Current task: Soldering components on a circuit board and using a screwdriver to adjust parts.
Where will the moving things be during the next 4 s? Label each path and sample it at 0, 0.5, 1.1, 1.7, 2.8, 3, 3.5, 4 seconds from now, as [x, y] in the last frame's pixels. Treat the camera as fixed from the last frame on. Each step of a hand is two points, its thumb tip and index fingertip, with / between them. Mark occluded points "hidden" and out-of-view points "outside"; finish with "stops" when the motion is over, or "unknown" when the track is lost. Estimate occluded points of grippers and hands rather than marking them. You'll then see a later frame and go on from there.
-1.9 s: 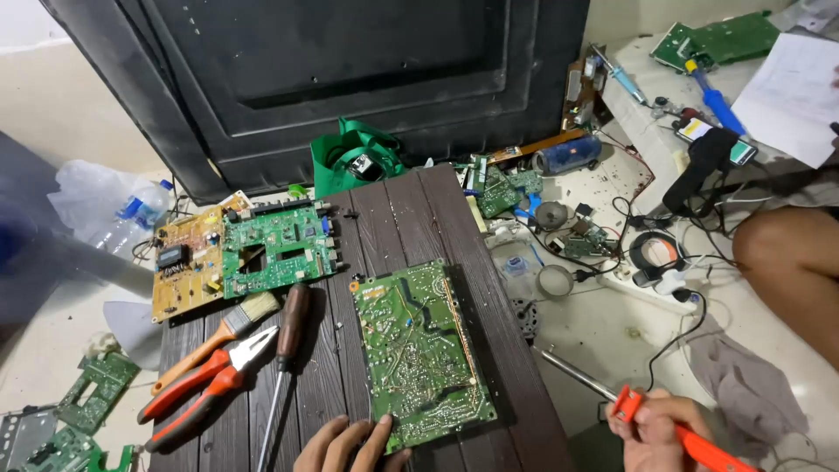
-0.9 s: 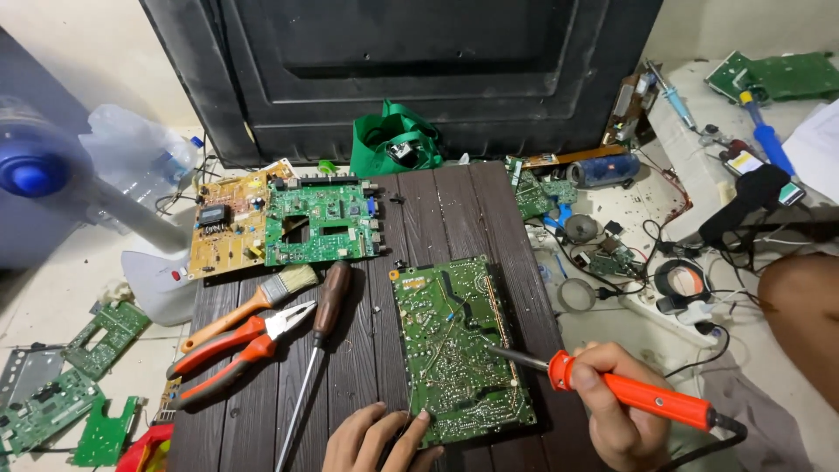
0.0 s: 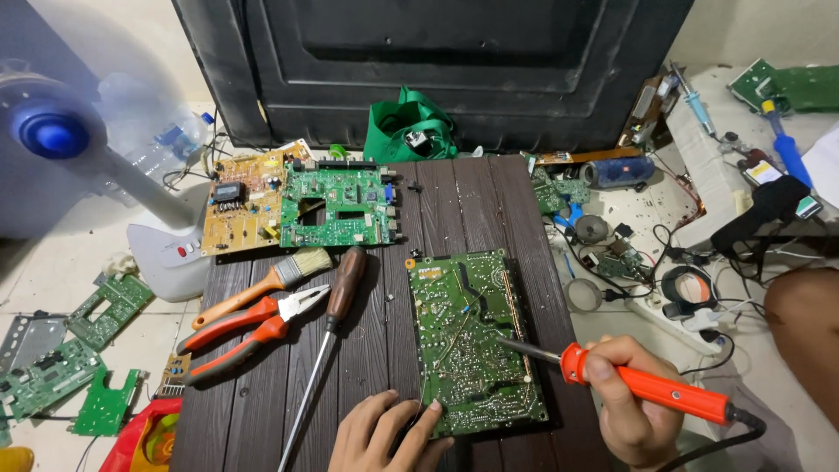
orange-handled soldering iron: [616, 375] [622, 381] [622, 394] [604, 406] [598, 405] [587, 410] [608, 403] [600, 403]
right hand: [597, 359]/[595, 381] [606, 372]/[599, 385] [601, 385]/[597, 394] [583, 404]/[586, 412] [574, 402]/[578, 407] [567, 409]/[570, 413] [589, 398]/[590, 401] [574, 394]/[580, 401]

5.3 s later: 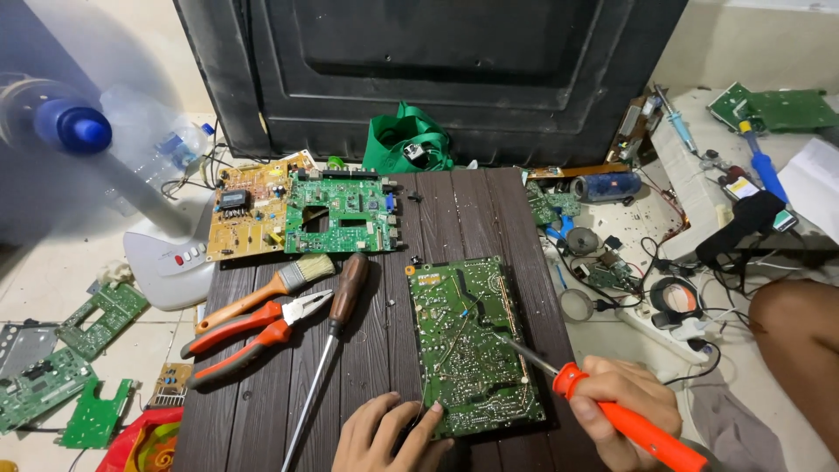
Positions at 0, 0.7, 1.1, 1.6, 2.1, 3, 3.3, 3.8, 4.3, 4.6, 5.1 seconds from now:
orange-handled soldering iron: [604, 408] [624, 402] [609, 392] [594, 376] [610, 384] [614, 388] [606, 384] [594, 372] [604, 381] [601, 377] [601, 373]
right hand: [580, 398]/[581, 407] [600, 391]/[598, 401] [587, 384]/[584, 394] [572, 369]/[573, 382] [592, 378]/[587, 383] [597, 383]/[594, 388] [587, 377]/[590, 391] [574, 368]/[575, 378] [586, 375]/[588, 389] [581, 369]/[580, 382] [581, 367]/[579, 375]

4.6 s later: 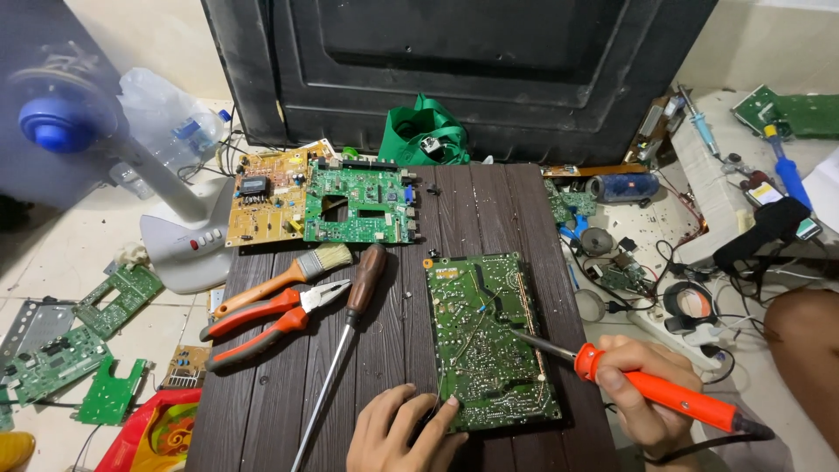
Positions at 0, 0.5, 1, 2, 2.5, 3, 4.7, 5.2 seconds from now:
orange-handled soldering iron: [625, 378] [625, 374] [611, 372] [617, 374] [645, 452] outside hidden [629, 385]
solder wire with dark blue spool: hidden hidden hidden hidden [403, 402] [405, 434] [400, 397] [421, 361]
left hand: [467, 422]/[452, 403] [465, 425]/[453, 403] [467, 426]/[454, 401] [467, 429]/[453, 401] [450, 433]/[431, 404] [440, 459]/[394, 412] [423, 380]/[419, 391] [437, 355]/[415, 374]
right hand: [606, 369]/[603, 382] [606, 366]/[601, 375] [591, 368]/[590, 378] [594, 368]/[594, 378] [647, 458]/[648, 467] outside unknown

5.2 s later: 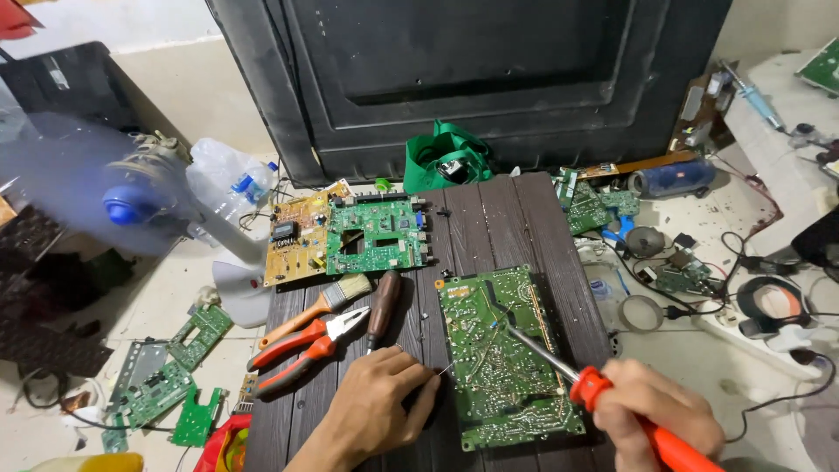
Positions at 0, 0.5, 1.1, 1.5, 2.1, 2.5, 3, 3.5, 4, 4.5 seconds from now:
orange-handled soldering iron: [613, 404] [536, 363] [539, 375] [530, 377] [527, 377] [529, 377] [531, 376] [541, 381] [528, 380] [529, 381]
left hand: [438, 378]/[419, 397] [419, 375]/[400, 395] [418, 379]/[399, 399] [417, 379]/[397, 398] [420, 376]/[398, 398] [417, 375]/[396, 396] [419, 376]/[397, 396] [419, 379]/[399, 399] stops
right hand: [605, 395]/[602, 426] [521, 338]/[529, 380] [522, 356]/[530, 394] [510, 359]/[521, 395] [511, 356]/[520, 393] [514, 356]/[521, 389] [517, 356]/[525, 393] [528, 364]/[534, 400] [511, 366]/[524, 398] [513, 365]/[526, 399]

